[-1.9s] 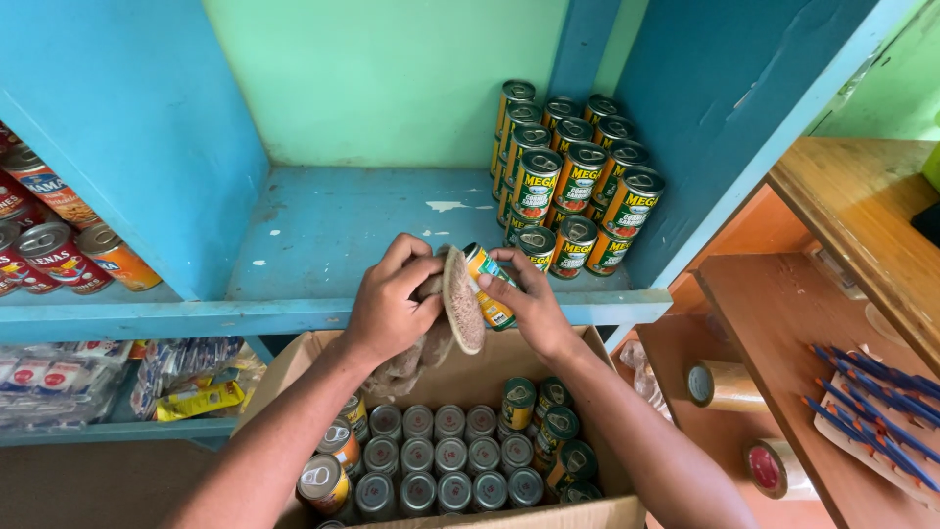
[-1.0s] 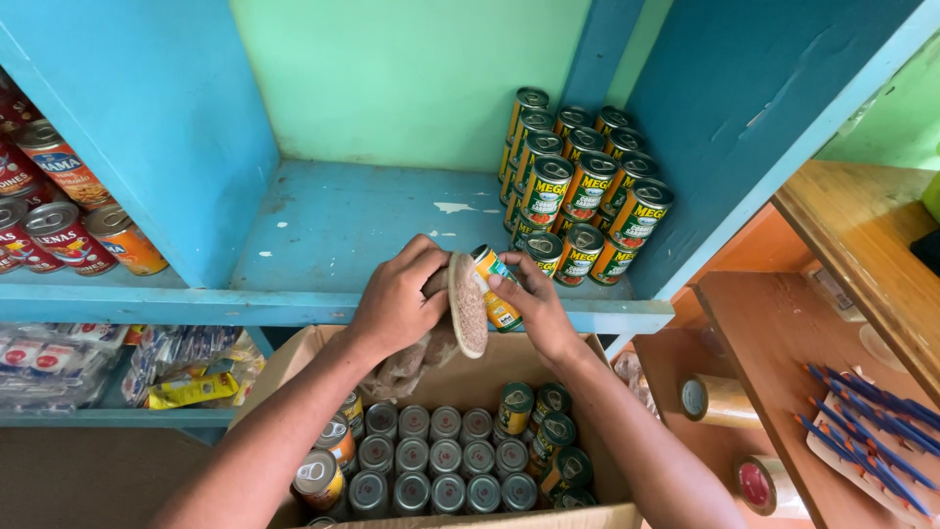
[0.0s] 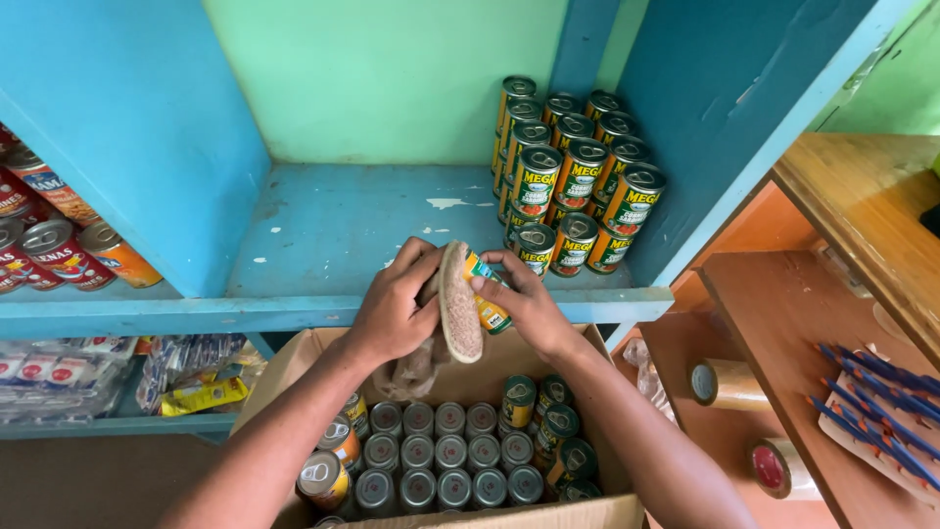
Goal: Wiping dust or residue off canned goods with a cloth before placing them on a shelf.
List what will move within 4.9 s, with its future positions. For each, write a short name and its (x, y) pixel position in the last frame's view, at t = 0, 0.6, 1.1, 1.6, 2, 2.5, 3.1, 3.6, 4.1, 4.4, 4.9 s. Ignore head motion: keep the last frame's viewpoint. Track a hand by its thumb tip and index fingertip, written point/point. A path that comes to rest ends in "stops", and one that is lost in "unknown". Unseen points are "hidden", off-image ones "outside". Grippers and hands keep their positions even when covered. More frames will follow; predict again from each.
left hand: (455, 285)/(460, 255) (445, 280)/(435, 270) (436, 282)/(437, 270) (446, 282)/(449, 264) (440, 275)/(427, 279) (449, 277)/(423, 285) (443, 273)/(432, 281) (444, 275)/(418, 293) (450, 276)/(417, 289) (450, 280)/(428, 290) (446, 279)/(435, 283)
right hand: (479, 282)/(477, 260) (473, 294)/(475, 256) (469, 296)/(475, 260) (467, 302)/(469, 261) (463, 309)/(463, 267) (463, 303)/(465, 265) (468, 302)/(470, 262) (464, 298)/(468, 261) (460, 303)/(466, 264) (456, 323)/(457, 271) (462, 322)/(459, 261)

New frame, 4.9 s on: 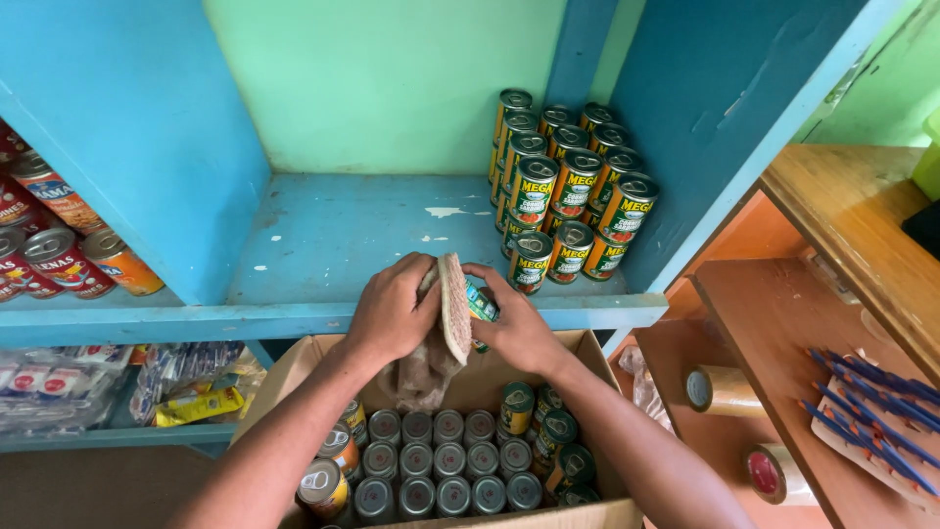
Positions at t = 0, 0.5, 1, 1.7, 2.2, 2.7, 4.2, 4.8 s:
left hand: (447, 283)/(436, 287) (452, 293)/(448, 278) (459, 297)/(452, 279) (458, 293)/(454, 280) (461, 292)/(450, 278) (456, 290)/(448, 275) (456, 285)/(432, 289) (457, 282)/(434, 291)

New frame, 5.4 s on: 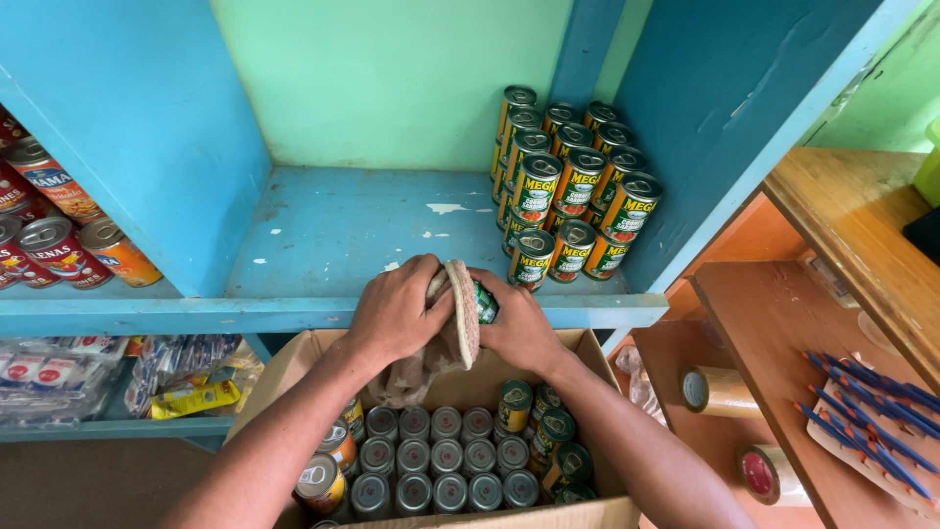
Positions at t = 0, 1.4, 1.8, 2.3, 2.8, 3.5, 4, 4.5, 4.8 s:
green and yellow Mega sardine can: (483, 304) (484, 295) (489, 286) stops
left hand: (459, 283)/(434, 286) (457, 277)/(429, 290) (460, 291)/(449, 272) (456, 283)/(449, 267) (459, 287)/(437, 286) (450, 288)/(453, 269) stops
right hand: (453, 328)/(460, 273) (456, 318)/(465, 263) (465, 315)/(472, 258) (476, 303)/(479, 248) stops

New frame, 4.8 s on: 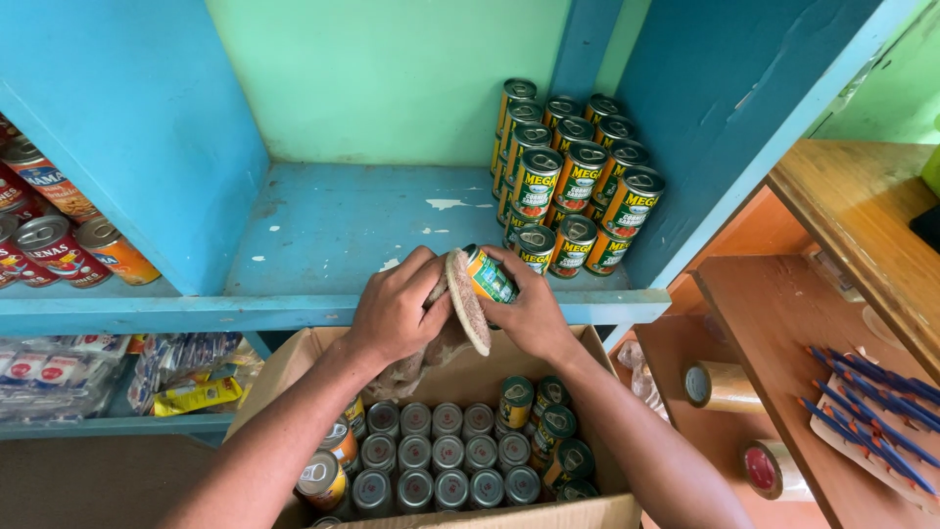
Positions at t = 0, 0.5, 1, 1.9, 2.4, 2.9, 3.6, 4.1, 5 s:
green and yellow Mega sardine can: (491, 276) (490, 278) (487, 286) (489, 284) (488, 293) (485, 299) (488, 287) (490, 281) (496, 274)
left hand: (451, 284)/(454, 268) (453, 286)/(456, 265) (454, 288)/(457, 269) (460, 290)/(459, 264) (466, 292)/(459, 268) (463, 296)/(449, 277) (463, 287)/(446, 273) (460, 289)/(450, 262) (473, 294)/(460, 258)
right hand: (478, 299)/(480, 245) (474, 300)/(479, 248) (474, 311)/(473, 254) (464, 315)/(473, 253) (478, 323)/(466, 259) (456, 329)/(462, 269) (457, 316)/(468, 256) (459, 307)/(473, 247) (467, 303)/(482, 244)

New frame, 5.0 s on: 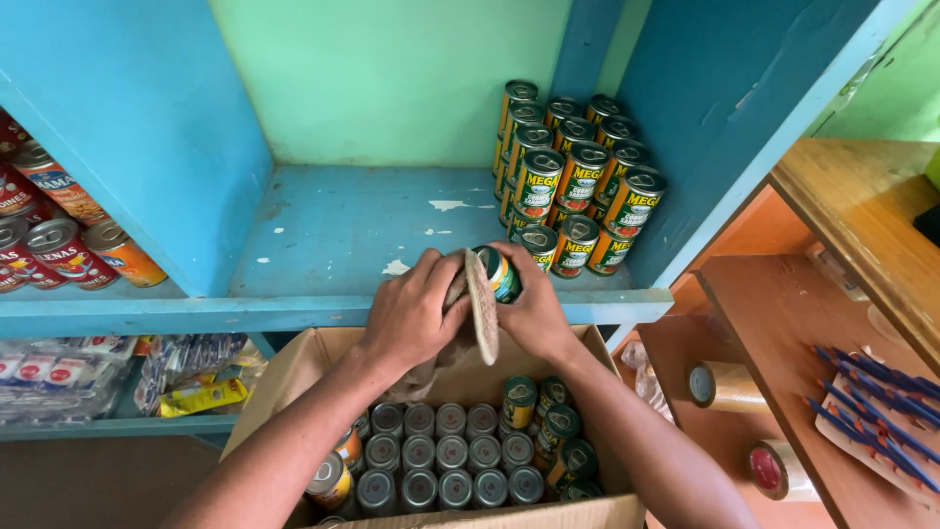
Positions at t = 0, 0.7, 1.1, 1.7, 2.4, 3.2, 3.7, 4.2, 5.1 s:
brown cloth: (472, 322) (459, 315) (445, 332) (421, 338) (444, 325) stops
green and yellow Mega sardine can: (498, 275) (497, 280) (479, 299) (475, 297) (585, 221) (588, 200) (584, 203) stops
left hand: (475, 294)/(463, 259) (474, 280)/(482, 255) (443, 260)/(466, 247) (435, 271)/(441, 304) (447, 289)/(431, 298) stops
right hand: (469, 303)/(484, 245) (462, 313)/(485, 249) (464, 310)/(471, 275) (461, 324)/(478, 269) (566, 230)/(624, 198) (566, 207)/(610, 164) (558, 201)/(607, 168) (578, 193)/(601, 163) (582, 192)/(596, 165)

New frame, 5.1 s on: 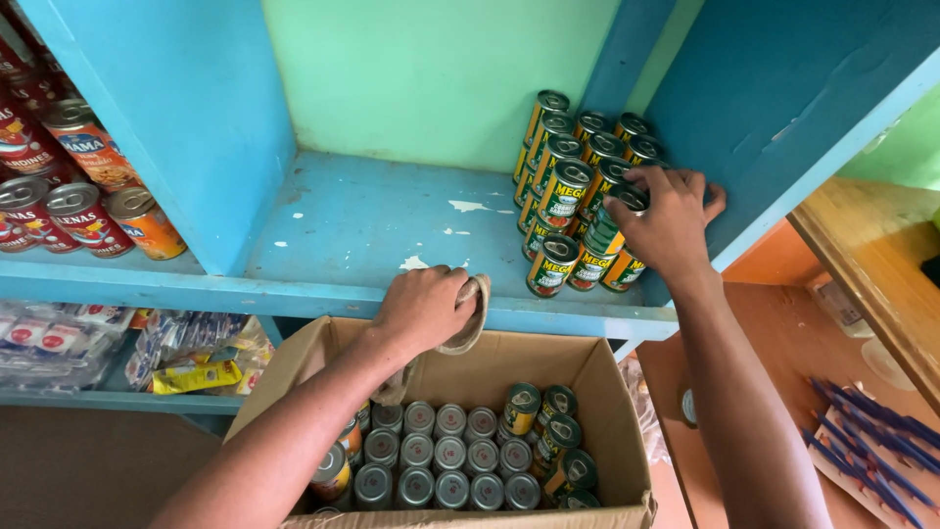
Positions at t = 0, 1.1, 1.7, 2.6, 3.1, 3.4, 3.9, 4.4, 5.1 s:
brown cloth: (461, 326) (460, 327) (461, 329) (416, 302) (415, 281) (417, 268) (421, 270) (434, 266) (476, 304)
green and yellow Mega sardine can: (520, 408) (520, 408) (520, 408) (520, 408) (502, 406) (489, 404) (464, 400) (505, 264) hidden
left hand: (470, 294)/(459, 291) (469, 296)/(458, 291) (470, 295)/(459, 291) (419, 227)/(422, 248) (402, 231)/(417, 238) (394, 232)/(410, 228) (395, 223)/(414, 207) (473, 242)/(434, 190) (464, 249)/(468, 279)
right hand: (612, 203)/(629, 178) (618, 198)/(633, 182) (616, 201)/(633, 189) (496, 370)/(503, 376) (499, 415)/(502, 412) (507, 415)/(513, 405) (501, 410)/(470, 378) (524, 227)/(506, 213) (492, 276)/(469, 281)

